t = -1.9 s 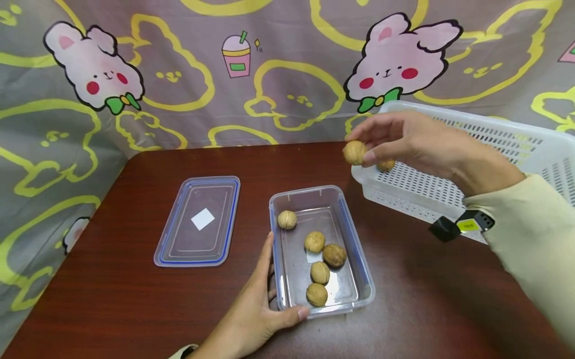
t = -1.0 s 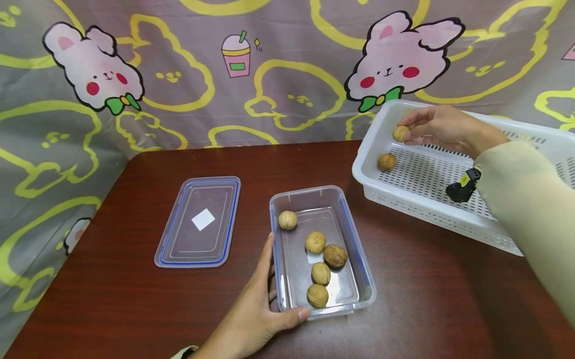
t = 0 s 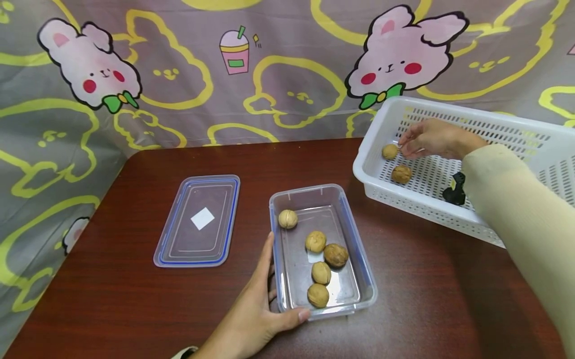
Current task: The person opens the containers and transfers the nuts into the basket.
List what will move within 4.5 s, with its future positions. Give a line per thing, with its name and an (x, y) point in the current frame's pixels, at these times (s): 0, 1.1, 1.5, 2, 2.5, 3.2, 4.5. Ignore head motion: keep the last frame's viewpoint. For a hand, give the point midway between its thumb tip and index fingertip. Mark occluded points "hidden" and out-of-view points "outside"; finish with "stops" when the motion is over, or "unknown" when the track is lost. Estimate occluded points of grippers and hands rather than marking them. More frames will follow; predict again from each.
right hand: (400, 148) (399, 124) (370, 169) (317, 206) (297, 214) (284, 222) (278, 224)

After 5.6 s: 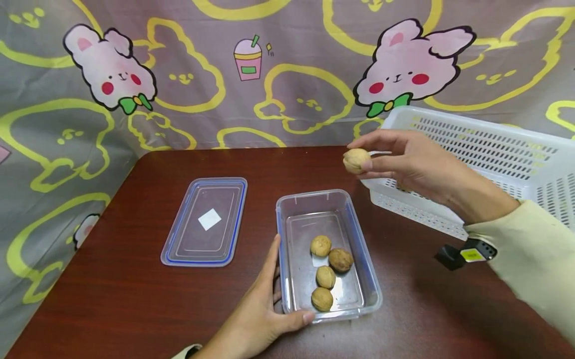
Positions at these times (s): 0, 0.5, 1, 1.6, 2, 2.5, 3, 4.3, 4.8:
pale cream walnut: (357, 161) (417, 126) (436, 125) (426, 147) (422, 163) (419, 165) (414, 167) stops
right hand: (354, 158) (419, 119) (439, 117) (424, 143) (417, 158) (415, 161) (426, 152) (361, 221) (331, 273)

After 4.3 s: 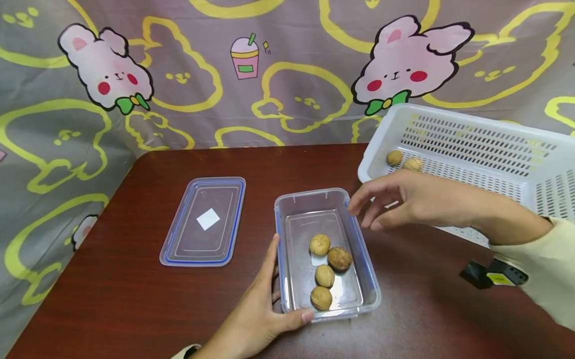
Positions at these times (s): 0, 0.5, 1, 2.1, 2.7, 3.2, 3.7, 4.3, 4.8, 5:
golden tan walnut: (321, 297) (321, 297) (321, 297) (315, 299) (319, 268) (355, 196) (417, 132) (437, 143) (433, 170) (431, 177)
right hand: (359, 220) (329, 272) (320, 293) (313, 303) (314, 269) (353, 193) (422, 127) (439, 139) (435, 166) (433, 173)

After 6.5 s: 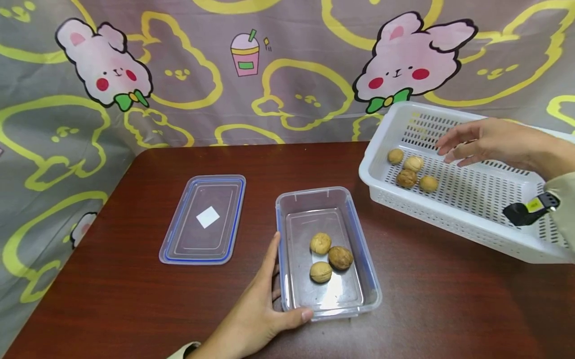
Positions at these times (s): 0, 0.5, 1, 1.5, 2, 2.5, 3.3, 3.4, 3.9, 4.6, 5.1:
tan walnut with seam: (321, 272) (321, 272) (321, 272) (321, 272) (318, 274) (307, 283) (301, 297) (299, 297) (300, 296) (308, 274) (349, 206)
right hand: (438, 155) (411, 160) (359, 212) (324, 259) (315, 272) (302, 285) (300, 300) (300, 300) (300, 303) (307, 280) (346, 205)

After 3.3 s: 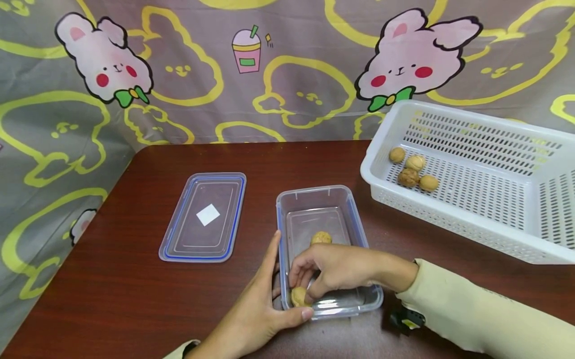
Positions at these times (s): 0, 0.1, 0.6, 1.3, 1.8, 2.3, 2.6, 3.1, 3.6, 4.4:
tan walnut with seam: (301, 296) (300, 296) (300, 295) (309, 273) (351, 205) (412, 138) (441, 120) (447, 141) (441, 159) (435, 164)
right hand: (300, 299) (301, 300) (301, 302) (308, 279) (347, 204) (417, 131) (446, 110) (449, 135) (439, 154) (435, 159)

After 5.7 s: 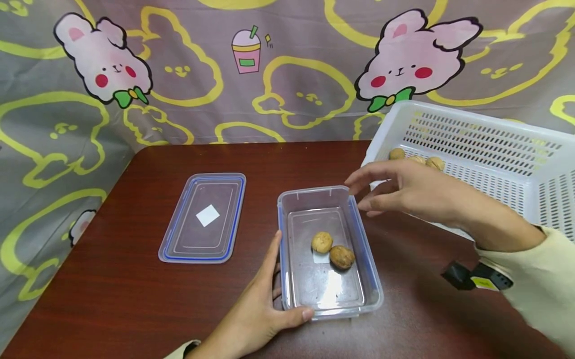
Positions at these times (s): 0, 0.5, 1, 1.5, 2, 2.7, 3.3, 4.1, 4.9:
yellowish speckled walnut: (322, 242) (322, 242) (317, 245) (304, 249) (297, 254) (296, 246) (301, 244) (389, 168) (462, 138)
right hand: (351, 197) (317, 223) (311, 230) (303, 239) (296, 248) (291, 246) (299, 245) (393, 164) (463, 129)

